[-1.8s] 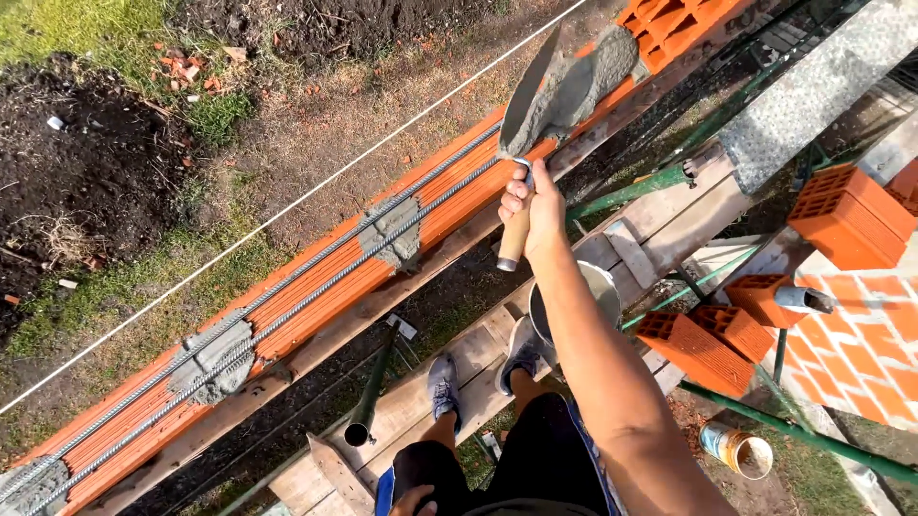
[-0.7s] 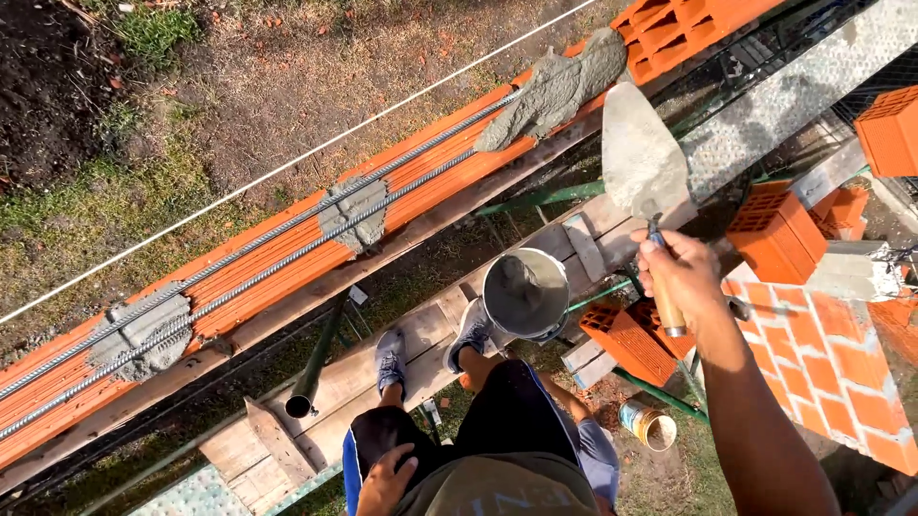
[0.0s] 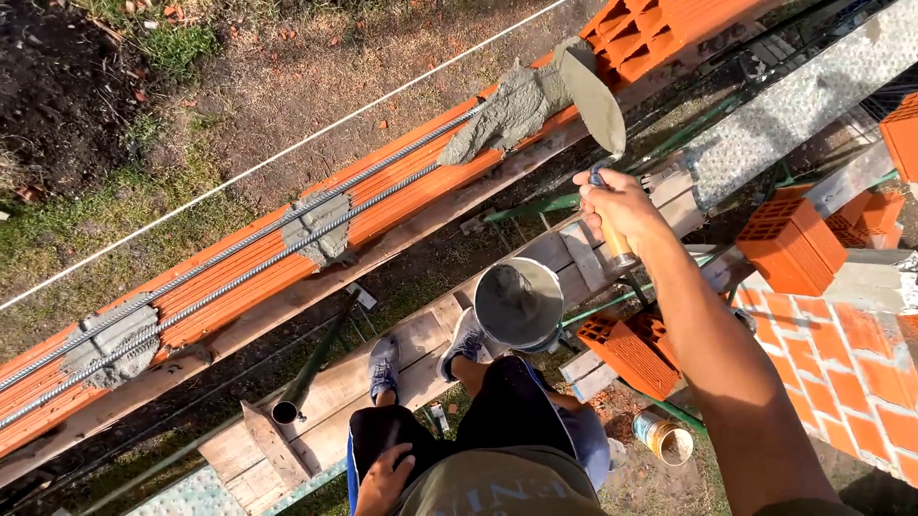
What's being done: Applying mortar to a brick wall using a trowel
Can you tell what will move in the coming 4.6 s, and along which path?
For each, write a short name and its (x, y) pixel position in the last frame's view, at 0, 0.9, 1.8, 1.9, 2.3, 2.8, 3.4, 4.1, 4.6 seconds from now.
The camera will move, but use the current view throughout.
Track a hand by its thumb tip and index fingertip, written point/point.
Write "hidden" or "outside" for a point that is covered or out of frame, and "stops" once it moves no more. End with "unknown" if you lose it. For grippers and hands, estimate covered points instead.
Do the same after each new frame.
steel trowel with wooden handle: (602, 122) (638, 101) (583, 137) (581, 139) (537, 153) (487, 185) (581, 119) (513, 159) (446, 206)
left hand: (412, 457)/(412, 444) (414, 457)/(414, 445) (408, 458)/(409, 444) (406, 459)/(406, 446) (395, 466)/(397, 450) (389, 469)/(393, 454) (378, 478)/(382, 461) (373, 471)/(379, 454) (364, 473)/(372, 456)
right hand: (583, 192)/(574, 184) (625, 176)/(615, 168) (625, 165)/(602, 181) (631, 158)/(607, 176) (591, 163)/(573, 183) (540, 204)/(522, 224) (629, 127)/(600, 145) (561, 165)/(537, 184) (492, 218)/(470, 239)

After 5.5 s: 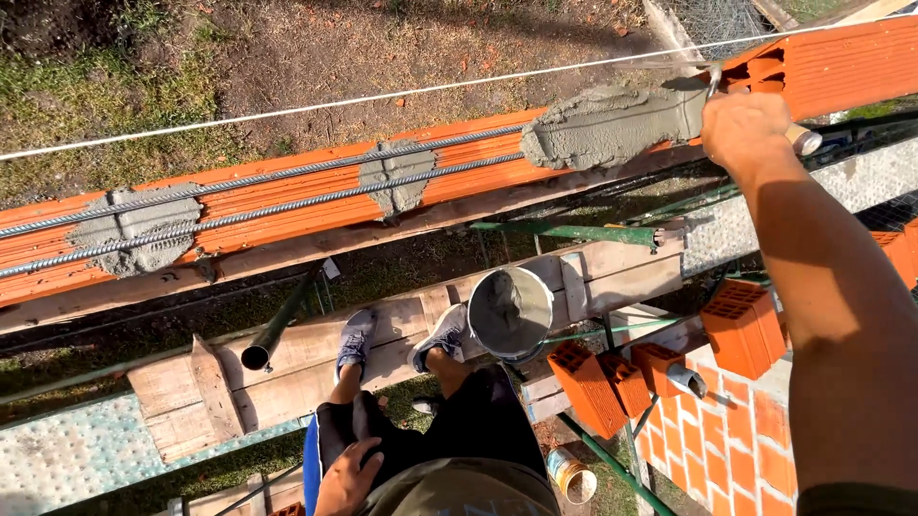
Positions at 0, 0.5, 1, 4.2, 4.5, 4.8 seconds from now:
steel trowel with wooden handle: (688, 69) (649, 106) (569, 134) (654, 250) (654, 250) (692, 185)
right hand: (732, 121)/(722, 123) (685, 155)/(676, 136) (613, 200)/(617, 191) (632, 297)/(621, 293) (632, 301)/(619, 281) (636, 252)/(638, 229)

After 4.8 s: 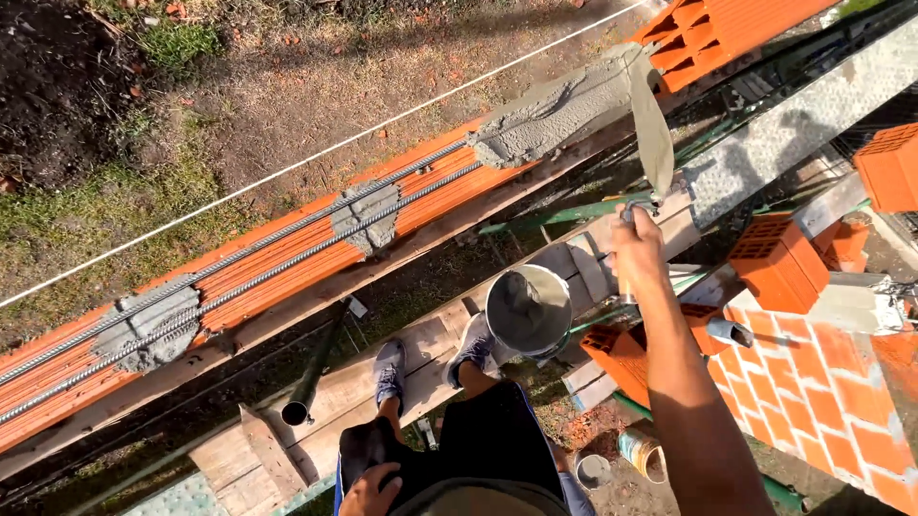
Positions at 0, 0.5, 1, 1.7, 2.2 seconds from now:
steel trowel with wooden handle: (656, 151) (616, 155) (536, 192) (599, 151) (575, 155)
right hand: (619, 229)/(617, 206) (592, 224)/(612, 202) (522, 269)/(539, 245) (576, 234)/(596, 205) (562, 235)/(581, 209)

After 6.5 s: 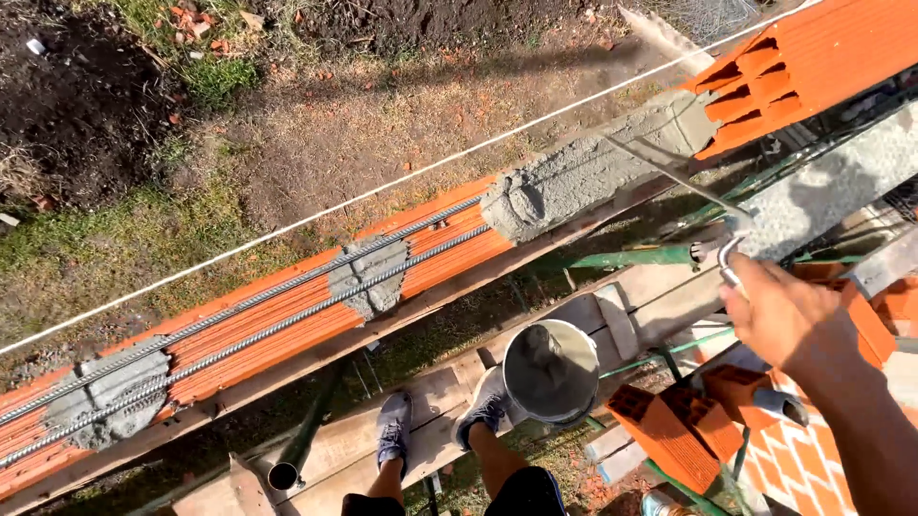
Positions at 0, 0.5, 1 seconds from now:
steel trowel with wooden handle: (700, 192) (609, 131) (531, 210)
right hand: (727, 291)/(734, 268) (667, 192)/(672, 183) (579, 312)/(583, 274)

